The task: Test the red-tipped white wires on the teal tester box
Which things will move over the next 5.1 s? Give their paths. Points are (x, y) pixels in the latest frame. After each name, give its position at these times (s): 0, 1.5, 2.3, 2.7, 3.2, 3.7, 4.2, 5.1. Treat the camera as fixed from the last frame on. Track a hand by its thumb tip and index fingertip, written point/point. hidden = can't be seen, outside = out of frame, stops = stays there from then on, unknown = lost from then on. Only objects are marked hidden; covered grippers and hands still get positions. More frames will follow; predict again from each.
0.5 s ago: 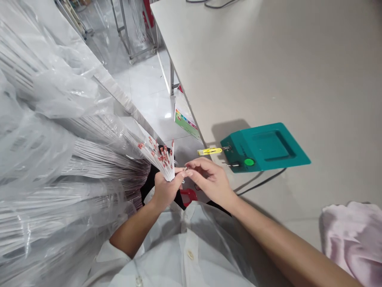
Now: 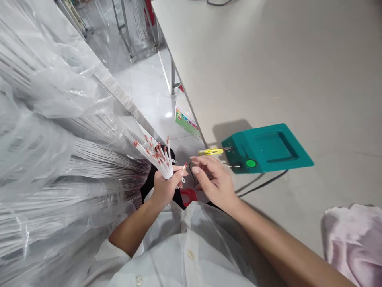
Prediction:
bundle of red-tipped white wires: (161, 163) (166, 165) (171, 169) (175, 161) (175, 149) (183, 145) (182, 145) (179, 146)
left hand: (183, 171)/(185, 171) (186, 175)/(190, 178) (189, 175)/(191, 179) (189, 175)/(190, 175) (194, 160)/(192, 151) (200, 159)/(197, 150) stops
right hand: (194, 169)/(191, 163) (192, 173)/(188, 172) (195, 175)/(190, 174) (203, 174)/(202, 173) (220, 149)/(217, 147) (218, 148)/(223, 150) (217, 152)/(213, 143) (219, 151)/(219, 148)

